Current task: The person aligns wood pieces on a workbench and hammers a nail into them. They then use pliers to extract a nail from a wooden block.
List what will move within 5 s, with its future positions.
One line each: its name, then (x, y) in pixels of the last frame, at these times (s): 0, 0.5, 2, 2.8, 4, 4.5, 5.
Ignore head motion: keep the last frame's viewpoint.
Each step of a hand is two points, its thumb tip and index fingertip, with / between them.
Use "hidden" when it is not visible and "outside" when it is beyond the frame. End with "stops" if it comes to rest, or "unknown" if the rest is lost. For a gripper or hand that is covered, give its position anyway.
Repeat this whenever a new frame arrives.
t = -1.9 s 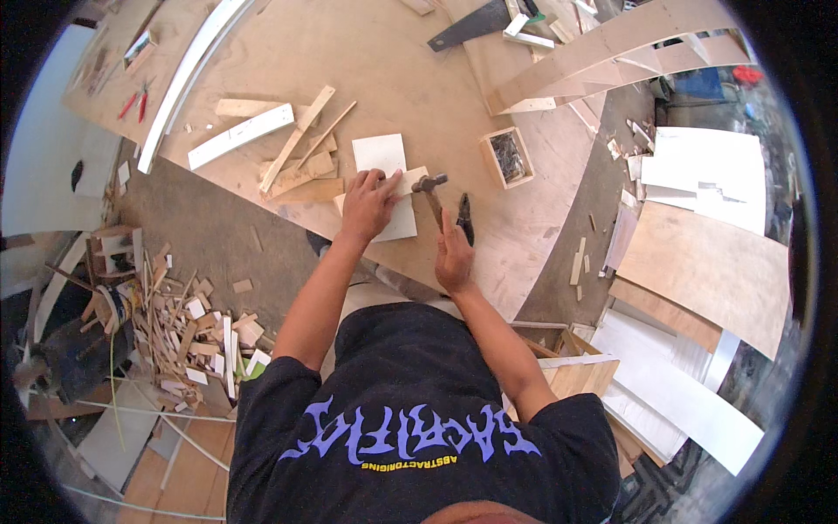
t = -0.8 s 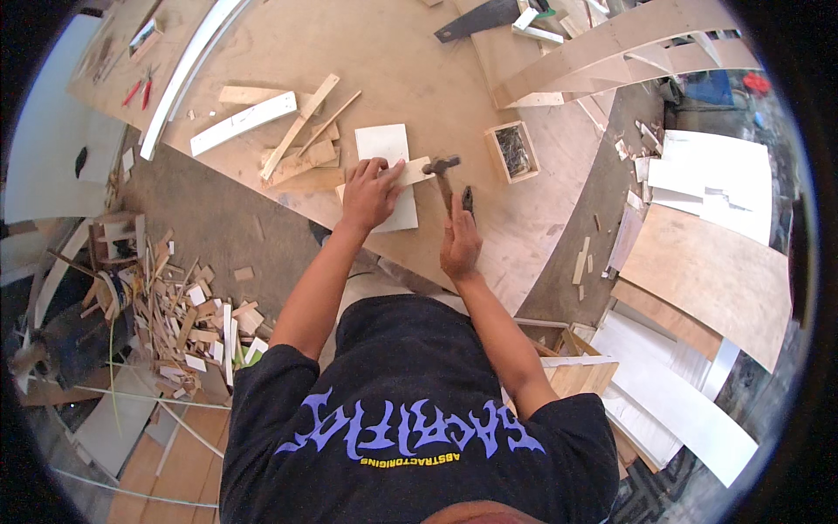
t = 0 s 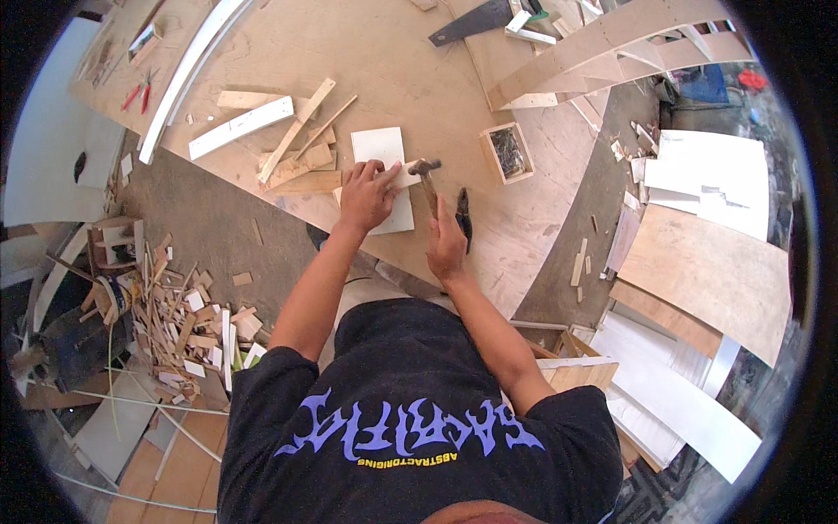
wooden-handled hammer: (431, 193) (429, 199) (454, 200) (447, 197) (454, 212) (454, 229) (476, 191)
left hand: (395, 190)/(400, 165) (396, 188)/(400, 163) (398, 187)/(401, 162) (400, 188)/(400, 159) (403, 194)/(407, 165) (385, 152)/(413, 159) (393, 170)/(418, 153)
right hand: (435, 219)/(445, 192) (441, 229)/(445, 202) (452, 226)/(461, 200) (445, 223)/(455, 198) (424, 228)/(447, 221) (439, 241)/(456, 238) (463, 208)/(451, 210)

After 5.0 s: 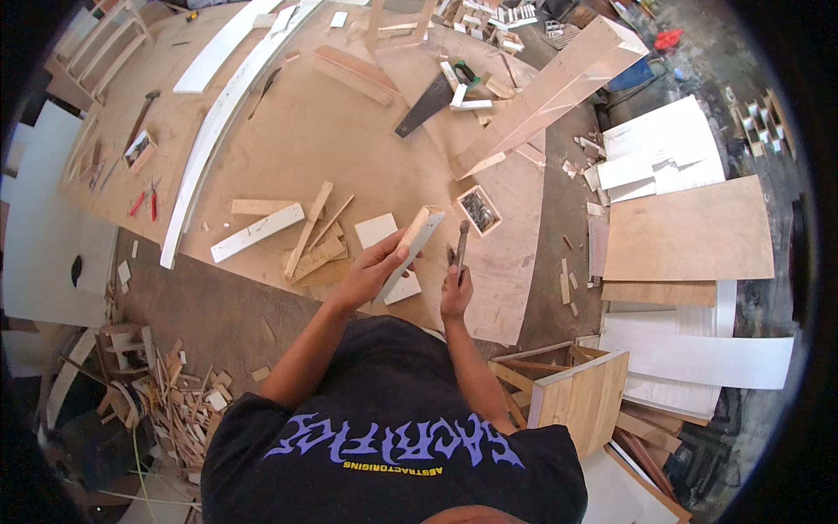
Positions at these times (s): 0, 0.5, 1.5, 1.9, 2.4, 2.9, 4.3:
wooden-handled hammer: (461, 250) (465, 280) (444, 274) (460, 281) (440, 259) (447, 266) (431, 256)
wooden block with one white face: (409, 252) (398, 270) (398, 269) (398, 266) (392, 259) stops
left hand: (406, 249)/(417, 233) (405, 278)/(401, 254) (416, 271)/(406, 250) (415, 269)/(404, 248) (410, 256)/(394, 240) stops
right hand: (454, 266)/(445, 270) (465, 295)/(457, 299) (451, 290)/(451, 272) (455, 295)/(460, 276) (438, 280)/(442, 259) stops

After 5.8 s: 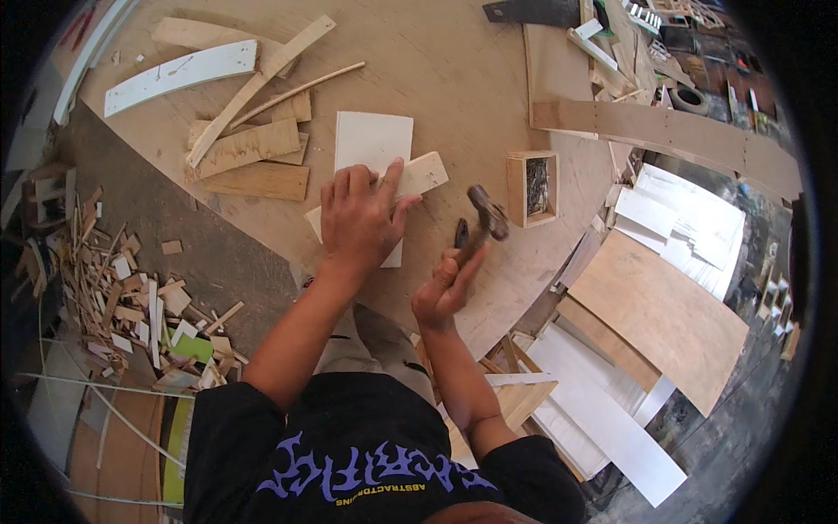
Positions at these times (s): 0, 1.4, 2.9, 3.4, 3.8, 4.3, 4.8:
wooden-handled hammer: (477, 238) (464, 230) (443, 227) (455, 234) (446, 222) (436, 220) (437, 219)

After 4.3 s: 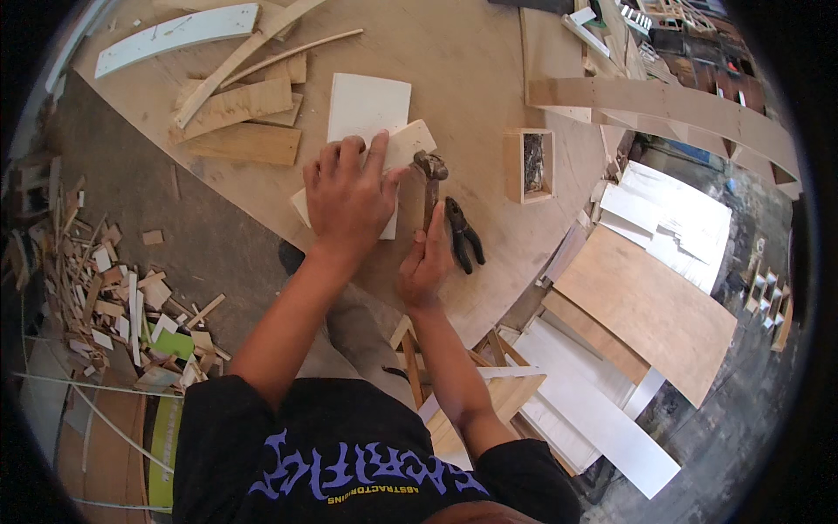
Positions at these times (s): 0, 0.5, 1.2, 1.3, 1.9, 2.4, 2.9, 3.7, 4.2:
wooden-handled hammer: (431, 196) (431, 196) (433, 194) (462, 209) (443, 271) (510, 230) (522, 262) (466, 285) (443, 174)
wooden block with one white face: (372, 165) (371, 165) (371, 165) (369, 165) (388, 149) (396, 267) (483, 158) (367, 147) (367, 143)
left hand: (400, 174)/(383, 137) (399, 174)/(383, 138) (399, 174)/(382, 137) (397, 172)/(380, 135) (391, 170)/(377, 139) (383, 225)/(428, 234) (463, 193)/(471, 171) (392, 165)/(397, 122) (402, 156)/(397, 114)
right hand: (434, 243)/(460, 216) (431, 236)/(459, 211) (433, 235)/(458, 209) (437, 238)/(465, 213) (435, 299)/(445, 274) (496, 265)/(473, 263) (500, 302)/(474, 282) (440, 306)/(437, 305) (442, 210)/(457, 176)

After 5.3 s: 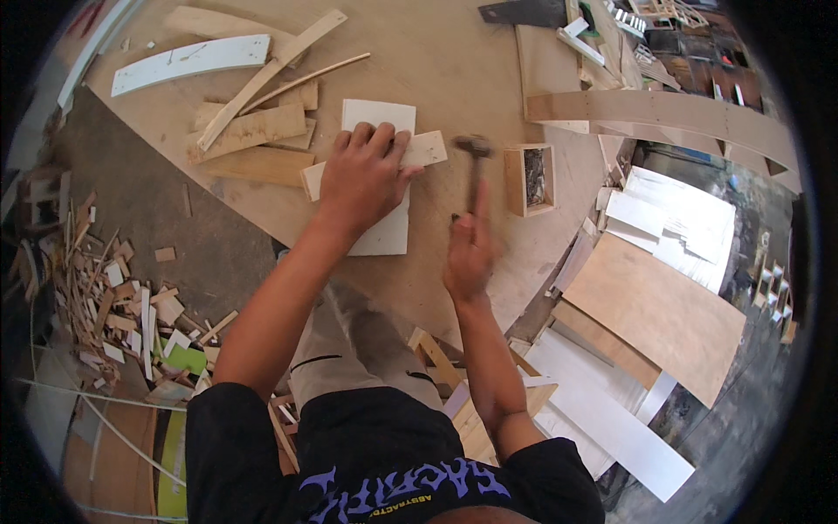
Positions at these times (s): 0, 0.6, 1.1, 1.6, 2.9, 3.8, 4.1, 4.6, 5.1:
wooden-handled hammer: (473, 178) (502, 196) (496, 186) (499, 186) (451, 206) (470, 201) (445, 180) stops
wooden block with one white face: hidden (383, 160) (383, 158) (383, 160) (397, 160) stops
right hand: (468, 218)/(483, 187) (462, 220)/(483, 186) (464, 213)/(484, 179) (458, 211)/(477, 175) (443, 233)/(436, 212) (440, 216)/(462, 207) (429, 208)/(455, 196) (431, 212)/(457, 202) (431, 216)/(457, 199)

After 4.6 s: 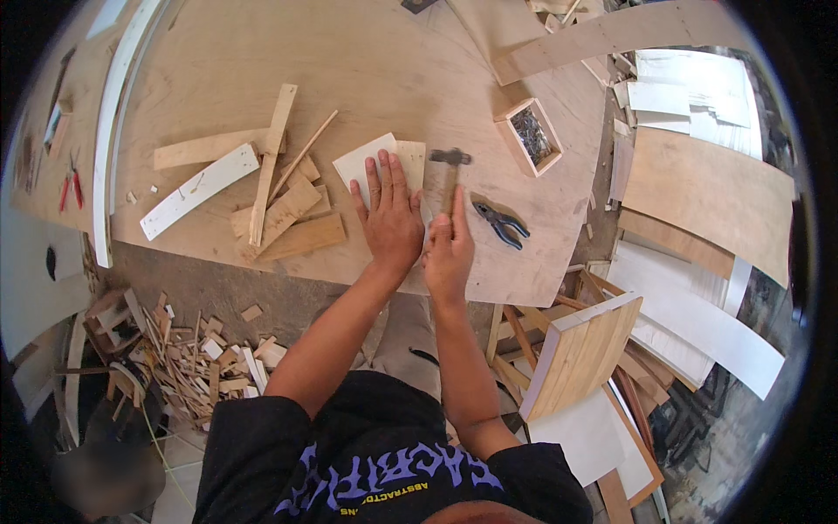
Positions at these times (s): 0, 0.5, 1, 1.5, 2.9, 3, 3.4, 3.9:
wooden-handled hammer: (449, 186) (454, 186) (470, 187) (478, 186) (478, 166) stops
wooden block with one white face: (407, 187) (406, 188) (404, 188) (402, 188) (395, 236) (401, 256) (412, 347) (320, 440)
black-handled pliers: (500, 223) (500, 223) (500, 223) (500, 223) (496, 224) (495, 223) (483, 211) (415, 431)
right hand: (451, 215)/(470, 193) (451, 218)/(469, 191) (452, 218)/(468, 194) (442, 211)/(465, 183) (498, 246)/(513, 210) (496, 250)/(511, 217) (473, 227)/(488, 221) (428, 430)/(393, 389)

